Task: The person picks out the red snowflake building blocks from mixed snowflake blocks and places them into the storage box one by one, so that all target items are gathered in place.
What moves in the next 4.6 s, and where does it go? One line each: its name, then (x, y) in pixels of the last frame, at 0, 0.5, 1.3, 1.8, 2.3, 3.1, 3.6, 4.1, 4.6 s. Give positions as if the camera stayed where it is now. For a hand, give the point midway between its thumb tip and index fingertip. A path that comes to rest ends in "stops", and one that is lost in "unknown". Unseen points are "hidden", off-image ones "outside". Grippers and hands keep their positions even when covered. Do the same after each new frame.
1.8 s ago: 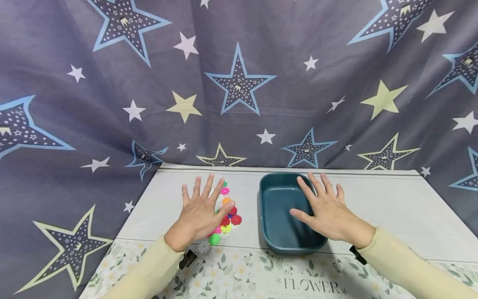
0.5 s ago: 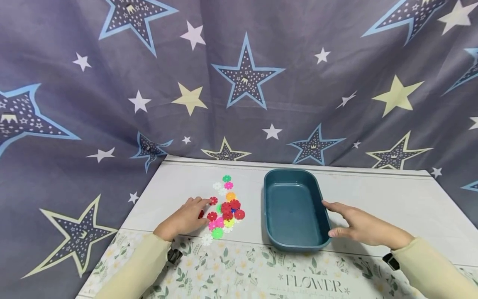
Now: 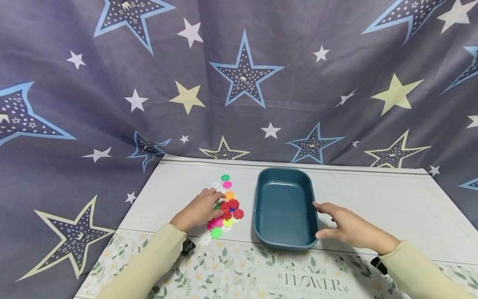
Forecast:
red snowflake block: (226, 206) (228, 205) (261, 184) (279, 197) (278, 195) (273, 189) stops
left hand: (220, 205) (228, 204) (258, 186) (267, 191) (278, 191) (265, 183) (229, 201) (223, 209) (223, 210)

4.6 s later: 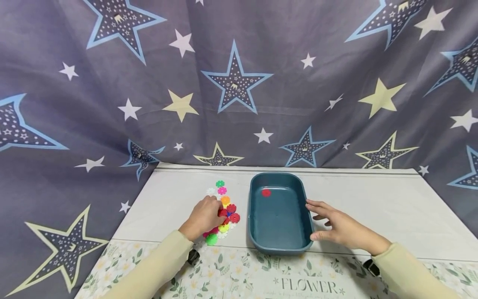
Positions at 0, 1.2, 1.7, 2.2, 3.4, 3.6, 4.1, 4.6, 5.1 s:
red snowflake block: (223, 213) (259, 200) (269, 208) (269, 208) (267, 202) stops
red snowflake block: hidden hidden hidden hidden hidden hidden (222, 213) (221, 211) (224, 202)
left hand: (218, 216) (256, 201) (265, 210) (262, 209) (259, 194) (241, 194) (219, 215) (219, 213) (224, 204)

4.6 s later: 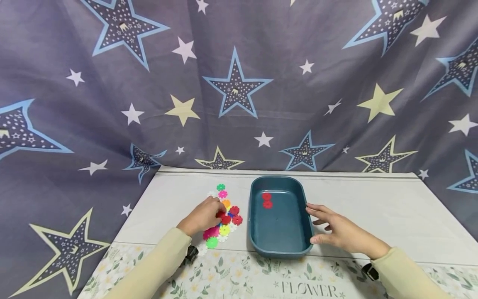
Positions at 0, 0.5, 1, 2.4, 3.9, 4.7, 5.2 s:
red snowflake block: (222, 213) (225, 205) (238, 203) (267, 218) (267, 212) stops
left hand: (219, 216) (224, 207) (236, 206) (263, 218) (256, 195) (228, 215) (230, 211)

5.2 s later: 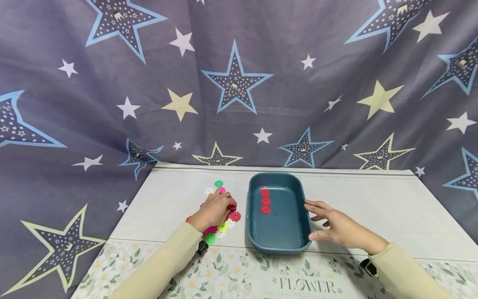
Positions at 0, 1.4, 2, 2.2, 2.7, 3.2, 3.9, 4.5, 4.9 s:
red snowflake block: (232, 207) (231, 208) (231, 208) (232, 200) (259, 203) (268, 217) stops
left hand: (229, 208) (229, 210) (229, 208) (230, 201) (255, 204) (263, 219) (262, 217) (270, 211) (262, 194)

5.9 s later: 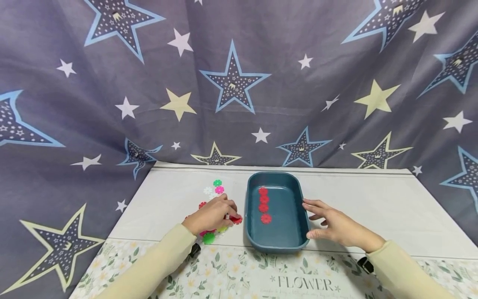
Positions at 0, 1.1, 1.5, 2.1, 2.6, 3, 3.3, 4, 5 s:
red snowflake block: (237, 219) (231, 213) (229, 211) (254, 213) (266, 232) stops
left hand: (233, 221) (227, 216) (225, 213) (249, 216) (261, 232) (260, 231) (266, 230) (236, 203) (200, 217)

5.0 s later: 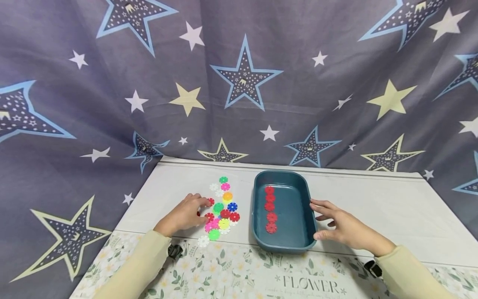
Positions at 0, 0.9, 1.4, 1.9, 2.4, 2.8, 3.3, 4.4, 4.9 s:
red snowflake block: (209, 218) (209, 220) (209, 222) (209, 221) (209, 221) (210, 222) (213, 203) (285, 211) (284, 211)
left hand: (206, 214) (205, 221) (204, 222) (204, 224) (205, 223) (208, 222) (214, 204) (282, 211) (284, 205)

